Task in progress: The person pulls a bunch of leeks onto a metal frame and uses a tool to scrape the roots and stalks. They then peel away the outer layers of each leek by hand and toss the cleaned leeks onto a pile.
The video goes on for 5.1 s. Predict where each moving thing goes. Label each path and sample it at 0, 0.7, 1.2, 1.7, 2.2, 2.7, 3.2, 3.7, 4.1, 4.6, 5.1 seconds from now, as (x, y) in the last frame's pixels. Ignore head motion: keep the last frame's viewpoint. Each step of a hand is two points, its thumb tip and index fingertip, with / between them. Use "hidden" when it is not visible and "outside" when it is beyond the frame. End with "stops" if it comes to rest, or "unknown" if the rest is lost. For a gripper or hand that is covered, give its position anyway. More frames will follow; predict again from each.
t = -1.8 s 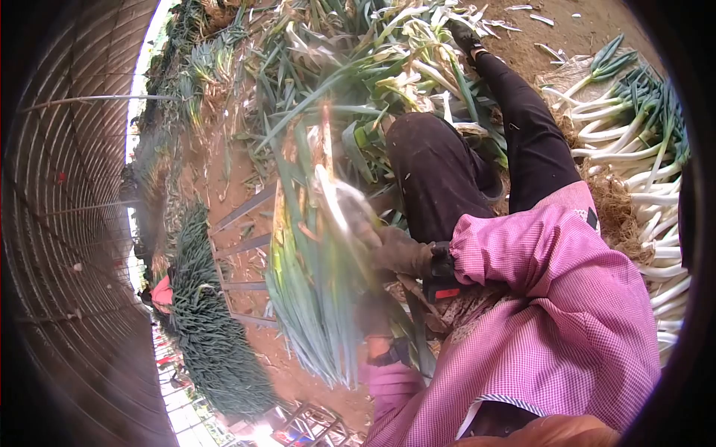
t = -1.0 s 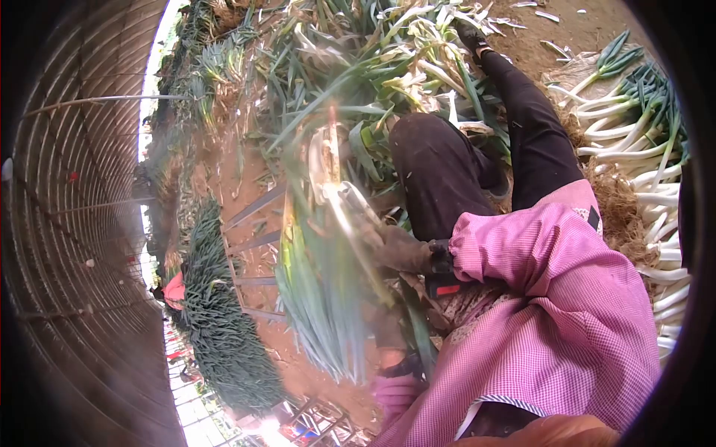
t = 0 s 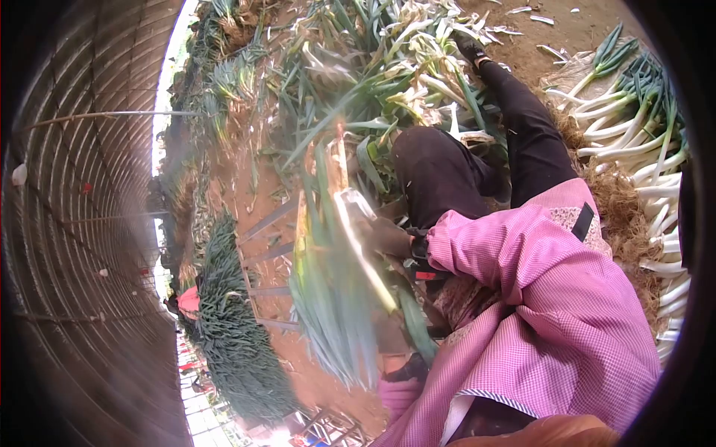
wooden-handled scraping knife: (378, 232) (392, 264) (385, 284) (390, 275) (390, 285) (391, 267) (389, 272) (383, 256) (370, 231) (368, 230) (394, 236)
single leek: (369, 270) (391, 216) (387, 210) stops
single leek: hidden (345, 225) (358, 228) (352, 223) (362, 224) (364, 236) (373, 238) (369, 246) (368, 249) (366, 250) (369, 220)
left hand: (401, 313)/(398, 306) (383, 252)/(374, 253) (361, 256)/(351, 259) (371, 257)/(358, 258) (380, 261)/(362, 261) (398, 275)/(378, 273) (402, 282)/(381, 276) (402, 281)/(380, 272) (402, 278)/(381, 267) (394, 278)/(376, 268) (397, 271)/(382, 261)
right hand: (362, 234)/(354, 222) (375, 267)/(378, 255) (364, 283)/(368, 278) (372, 277)/(374, 268) (372, 289)/(374, 272) (368, 265)/(373, 259) (372, 271)/(376, 260) (370, 258)/(371, 243) (355, 229)/(356, 211) (351, 229)/(352, 216) (377, 240)/(382, 233)

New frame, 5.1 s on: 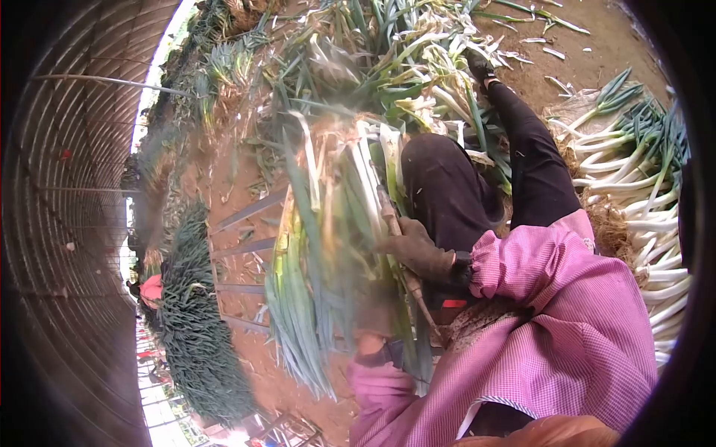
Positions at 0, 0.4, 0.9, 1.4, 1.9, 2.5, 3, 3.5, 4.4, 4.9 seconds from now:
wooden-handled scraping knife: (399, 242) (404, 256) (381, 312) (391, 286) (387, 306) (384, 296) (391, 298) (371, 251) (379, 273) (379, 279)
single leek: hidden (329, 239) (327, 243) (351, 233) (334, 229) (334, 223) (346, 238) (340, 229) stops
left hand: (390, 281)/(373, 269) (393, 257)/(376, 246) (335, 278)/(323, 276) (366, 274)/(357, 276) (334, 250)/(328, 252) (338, 238)/(330, 242) (275, 179)/(275, 179) (339, 260)/(337, 260) (355, 254)/(350, 255) (349, 249)/(344, 249)
right hand: (381, 246)/(386, 238) (381, 252)/(384, 245) (356, 316)/(361, 308) (375, 293)/(377, 280) (377, 321)/(369, 300) (374, 305)/(370, 290) (377, 291)/(373, 275) (358, 231)/(352, 225) (366, 283)/(368, 268) (363, 292)/(365, 269)

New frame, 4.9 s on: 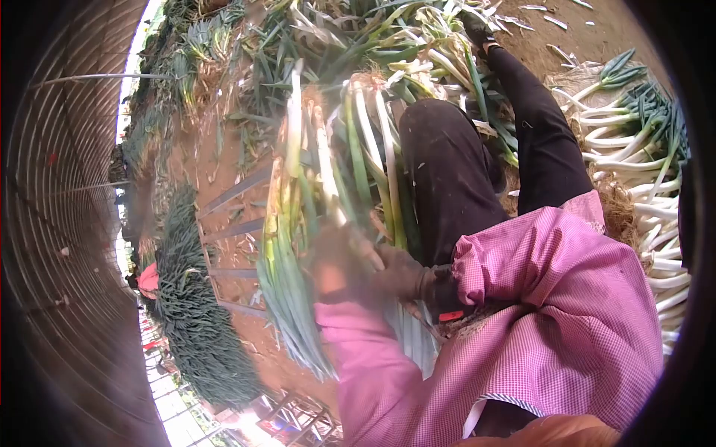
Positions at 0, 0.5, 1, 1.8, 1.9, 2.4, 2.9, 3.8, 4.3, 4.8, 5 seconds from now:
wooden-handled scraping knife: (380, 265) (385, 275) (371, 246) (357, 228) (361, 232) (377, 266) (373, 239) (363, 231) (376, 241) (399, 246) (404, 252)
single leek: (335, 210) (334, 212) (343, 217) (344, 225) (343, 224) (331, 220) (347, 221) (350, 231) (349, 237) (365, 245) (363, 227)
left hand: (344, 229)/(339, 229) (354, 232)/(346, 226) (357, 244)/(350, 243) (368, 262)/(360, 266) (364, 264)/(356, 265) (343, 227)/(344, 223) (374, 258)/(370, 251) (379, 264)/(371, 262) (370, 283)/(369, 275) (385, 283)/(382, 281) (391, 252)/(389, 247)
right hand: (363, 281)/(364, 254) (369, 293)/(370, 269) (365, 252)/(362, 218) (343, 222)/(337, 214) (346, 227)/(339, 208) (369, 277)/(363, 260) (362, 244)/(359, 210) (354, 234)/(347, 218) (363, 249)/(357, 221) (382, 256)/(381, 242) (385, 260)/(381, 240)

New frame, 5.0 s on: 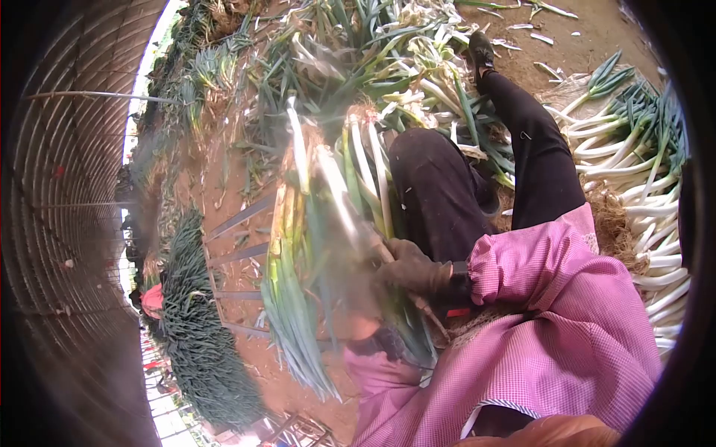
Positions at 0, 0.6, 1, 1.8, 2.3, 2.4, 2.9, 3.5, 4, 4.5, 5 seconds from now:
wooden-handled scraping knife: (394, 268) (389, 260) (364, 255) (363, 291) (378, 304) (379, 303) (377, 301) (379, 287) (381, 278) (355, 259) (378, 281)
single leek: (358, 248) (376, 232) (378, 212) (396, 222) stops
bunch of unpeeled leeks: (284, 253) (284, 253) (284, 253) (296, 247) (320, 244) (320, 244) (315, 252) (313, 252) (316, 260) (314, 265) (315, 259)
left hand: (383, 270)/(383, 266) (399, 256)/(390, 244) (363, 275)/(364, 265) (291, 257)/(280, 268) (353, 263)/(342, 273) (352, 261)/(342, 268) (301, 270)/(295, 258) (348, 255)/(334, 245) (378, 292)/(364, 281) (384, 300)/(369, 296) (365, 279)/(351, 276)
right hand: (377, 275)/(373, 258) (369, 260)/(373, 248) (340, 248)/(341, 246) (356, 308)/(351, 291) (356, 315)/(359, 296) (357, 313)/(362, 297) (360, 316)/(361, 300) (363, 301)/(365, 286) (367, 286)/(363, 259) (351, 274)/(347, 261) (366, 298)/(351, 278)

